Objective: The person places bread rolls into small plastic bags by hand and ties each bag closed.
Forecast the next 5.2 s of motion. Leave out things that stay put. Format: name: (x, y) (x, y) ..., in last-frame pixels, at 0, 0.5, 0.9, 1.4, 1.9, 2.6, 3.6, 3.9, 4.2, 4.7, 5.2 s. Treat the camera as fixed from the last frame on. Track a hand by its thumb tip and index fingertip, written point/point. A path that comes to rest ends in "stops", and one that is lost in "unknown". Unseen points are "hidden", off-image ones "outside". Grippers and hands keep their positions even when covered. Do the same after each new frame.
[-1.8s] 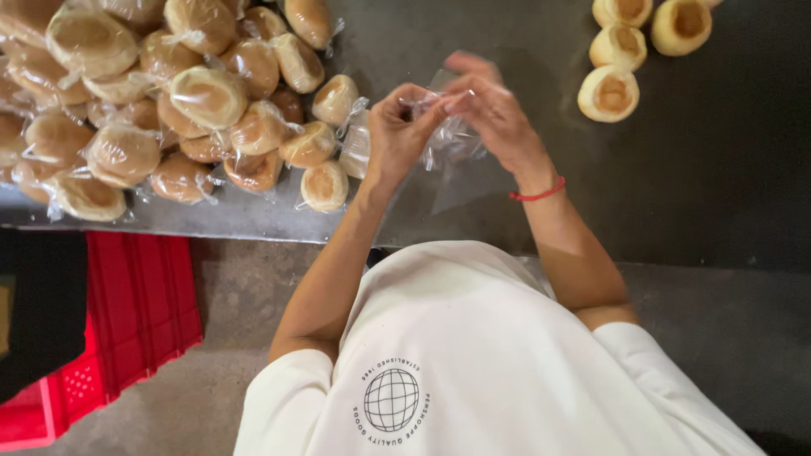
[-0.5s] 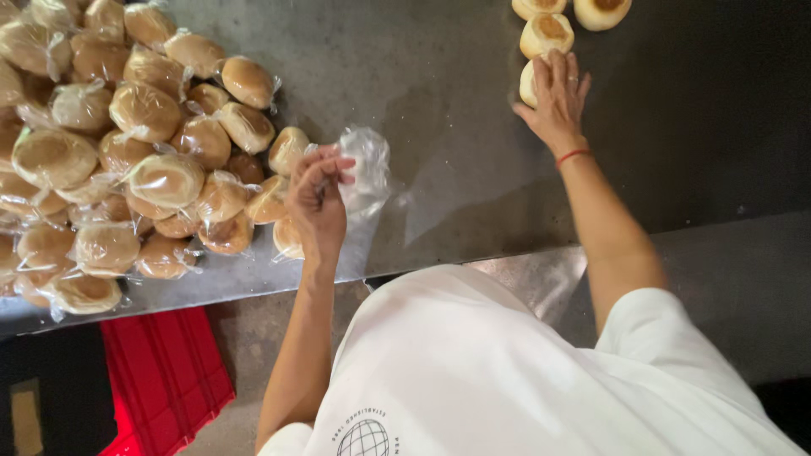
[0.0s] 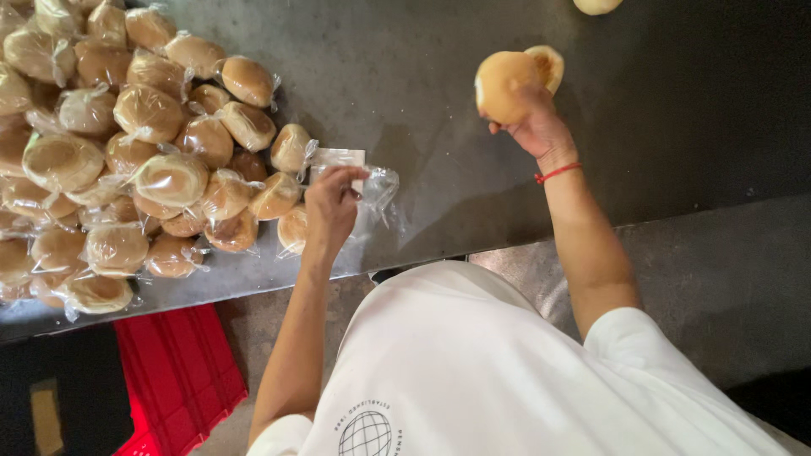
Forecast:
round bread roll: (507, 86) (409, 108) (392, 145) (391, 154) (278, 104) (301, 151) (259, 230) (185, 325) hidden hidden hidden
round bread roll: (545, 67) (514, 76) stops
small clear plastic bag: (376, 193) (390, 158) (389, 153) (386, 148) (294, 112) (306, 154) (263, 226) (201, 307) hidden hidden hidden
small clear plastic bag: hidden hidden hidden hidden hidden hidden hidden (303, 300) (233, 312) (255, 185) (330, 162)
left hand: (346, 195)/(367, 174) (388, 142)/(369, 87) (383, 164)/(381, 108) (354, 163)/(354, 117) (316, 147)/(310, 142) (305, 158)/(312, 148) (236, 218)/(242, 219) (260, 290)/(234, 289) (201, 314)/(198, 312) (200, 187)/(212, 182) (273, 154)/(266, 138)
right hand: (538, 69)/(500, 71) (411, 127)/(415, 69) (390, 140)/(386, 95) (390, 134)/(388, 114) (360, 122)/(363, 127) (331, 169)/(319, 169) (270, 218)/(263, 222) (164, 301)/(176, 288) (95, 400)/(27, 390) (237, 137)/(236, 120) (384, 117)/(391, 105)

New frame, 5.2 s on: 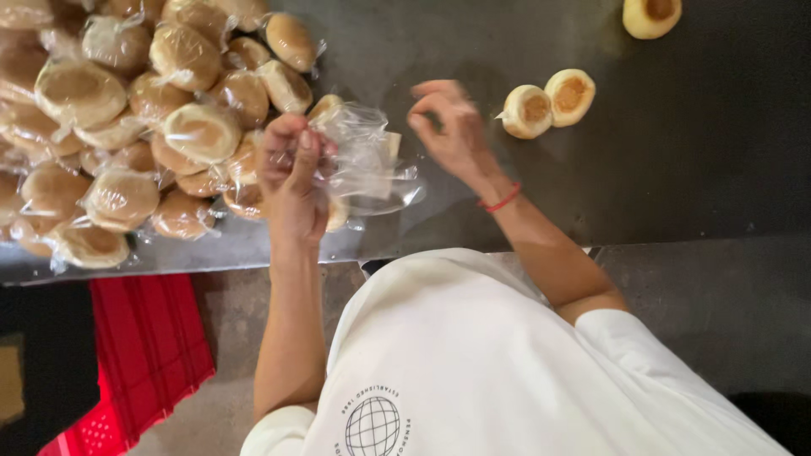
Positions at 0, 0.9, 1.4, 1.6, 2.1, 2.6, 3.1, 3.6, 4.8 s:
round bread roll: (527, 111) (431, 84) (396, 136) (378, 138) (389, 194) (332, 87) (365, 190) (324, 180) hidden
small clear plastic bag: (365, 158) (408, 161) (383, 143) (372, 141) (382, 185) (333, 90) (361, 185) (322, 178) hidden
left hand: (310, 141)/(303, 123) (413, 131)/(393, 71) (384, 158)/(376, 100) (363, 157)/(352, 95) (353, 151)/(350, 132) (319, 135)/(314, 144) (337, 156)/(328, 150) (292, 155)/(301, 149) (168, 254)/(135, 244)
right hand: (413, 122)/(422, 111) (447, 98)/(448, 58) (393, 156)/(384, 107) (398, 158)/(384, 116) (392, 142)/(394, 150) (358, 144)/(360, 138) (340, 130)/(332, 131) (310, 159)/(301, 145) (207, 236)/(219, 242)

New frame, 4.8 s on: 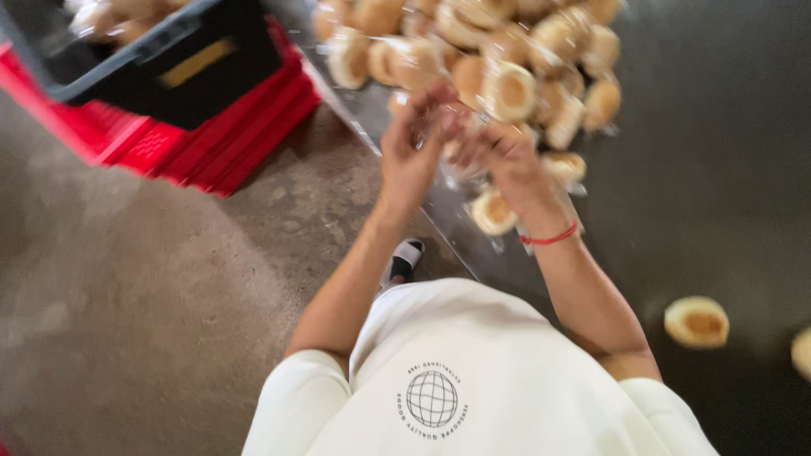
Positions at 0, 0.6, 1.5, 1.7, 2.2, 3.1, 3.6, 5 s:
round bread roll: (696, 323) (696, 323) (698, 336) (705, 329) (645, 258) (582, 251) (618, 262) (528, 178)
small clear plastic bag: (454, 152) (600, 235) (604, 246) (567, 240) (587, 262) (576, 244) (600, 258) (522, 179)
left hand: (447, 122)/(444, 94) (605, 214)/(608, 205) (594, 223)/(601, 221) (559, 221)/(573, 215) (593, 254)/(630, 221) (592, 217)/(597, 208) (613, 201)/(622, 190) (502, 137)/(502, 137)
right hand: (468, 142)/(463, 153) (628, 238)/(628, 236) (644, 306)/(693, 307) (676, 317)/(728, 322) (616, 263)/(672, 247) (632, 248)/(620, 249) (667, 254)/(666, 255) (561, 177)/(562, 175)

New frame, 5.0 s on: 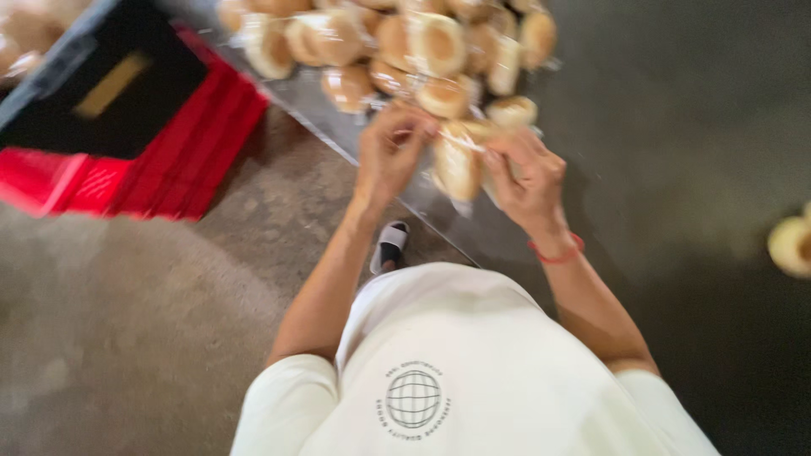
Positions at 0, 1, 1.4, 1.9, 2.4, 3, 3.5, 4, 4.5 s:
round bread roll: (792, 246) (792, 246) (792, 246) outside (705, 274) (708, 265) (708, 265) (708, 265) (640, 243)
round bread roll: outside outside outside outside (695, 229) (711, 218) stops
small clear plastic bag: hidden hidden hidden (482, 184) (542, 191) (611, 191) (585, 212) (564, 218) (543, 203)
left hand: (428, 123)/(430, 123) (516, 201)/(516, 200) (525, 190)/(525, 184) (468, 184)/(467, 179) (554, 184)/(552, 175) (549, 190)/(555, 180) (536, 198)/(538, 193) (555, 216)/(562, 196) (526, 192)/(543, 186)
right hand: (493, 151)/(493, 149) (660, 276)/(654, 268) (647, 303)/(648, 297) (741, 269)/(803, 267) (578, 237)/(624, 202) (634, 193)/(625, 194) (629, 213)/(627, 210) (569, 231)/(570, 227) (597, 259)/(634, 230)

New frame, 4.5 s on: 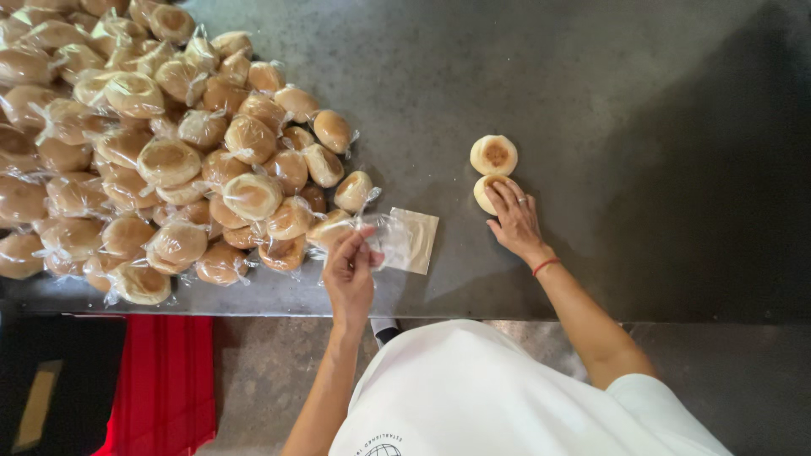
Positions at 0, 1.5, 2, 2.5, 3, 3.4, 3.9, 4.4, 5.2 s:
round bread roll: (494, 194) (408, 239) (401, 199) (393, 192) (409, 271) (384, 262) (330, 277) hidden hidden
small clear plastic bag: (383, 239) (408, 238) (406, 196) (396, 190) (412, 262) (391, 258) (346, 270) hidden hidden
left hand: (364, 243)/(371, 228) (396, 261)/(405, 225) (390, 240)/(386, 233) (392, 219)/(391, 228) (401, 244)/(397, 235) (377, 230)/(383, 231) (325, 257)/(320, 251) (316, 297)/(309, 288) (406, 223)/(402, 224)
right hand: (489, 222)/(487, 186) (429, 244)/(425, 224) (452, 228)/(447, 233) (418, 230)/(416, 228) (411, 222)/(404, 225) (384, 242)/(380, 229) (351, 258)/(353, 257) (167, 284)/(143, 259) (503, 228)/(497, 229)

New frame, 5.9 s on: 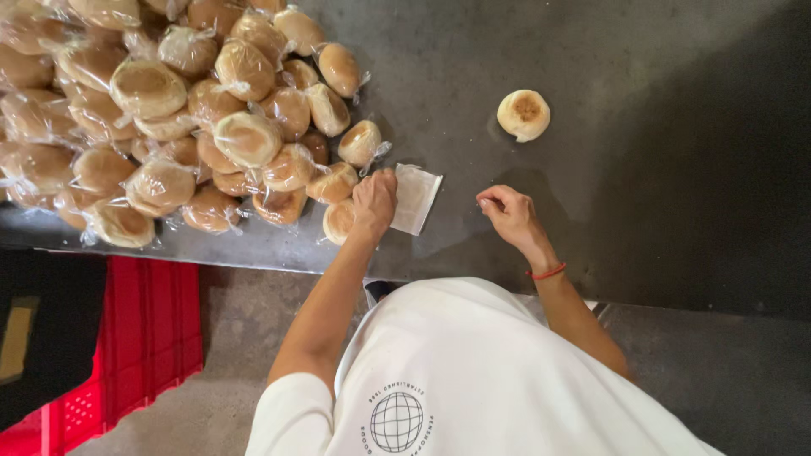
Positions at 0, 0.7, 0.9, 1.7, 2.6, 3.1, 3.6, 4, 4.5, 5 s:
round bread roll: (523, 114) (523, 114) (523, 114) (523, 114) (456, 108) (370, 165) (377, 180) (370, 194) (340, 130) (361, 177)
small clear plastic bag: hidden (447, 204) (461, 142) (428, 146) (349, 229) (368, 201) (379, 184) (374, 185) (348, 129) (366, 175)
left hand: (388, 179)/(388, 184) (446, 174)/(444, 175) (386, 124)/(395, 103) (425, 173)/(417, 183) (336, 220)/(350, 202) (365, 186)/(355, 156) (367, 197)/(366, 146) (355, 170)/(345, 165) (335, 161)/(325, 148) (336, 138)/(325, 154)
right hand: (483, 200)/(481, 197) (438, 195)/(440, 167) (458, 147)/(457, 143) (444, 168)/(451, 154) (464, 95)/(473, 80) (381, 188)/(397, 132) (391, 199)/(377, 165) (401, 167)/(406, 170) (392, 142)/(394, 145) (380, 137)/(383, 139)

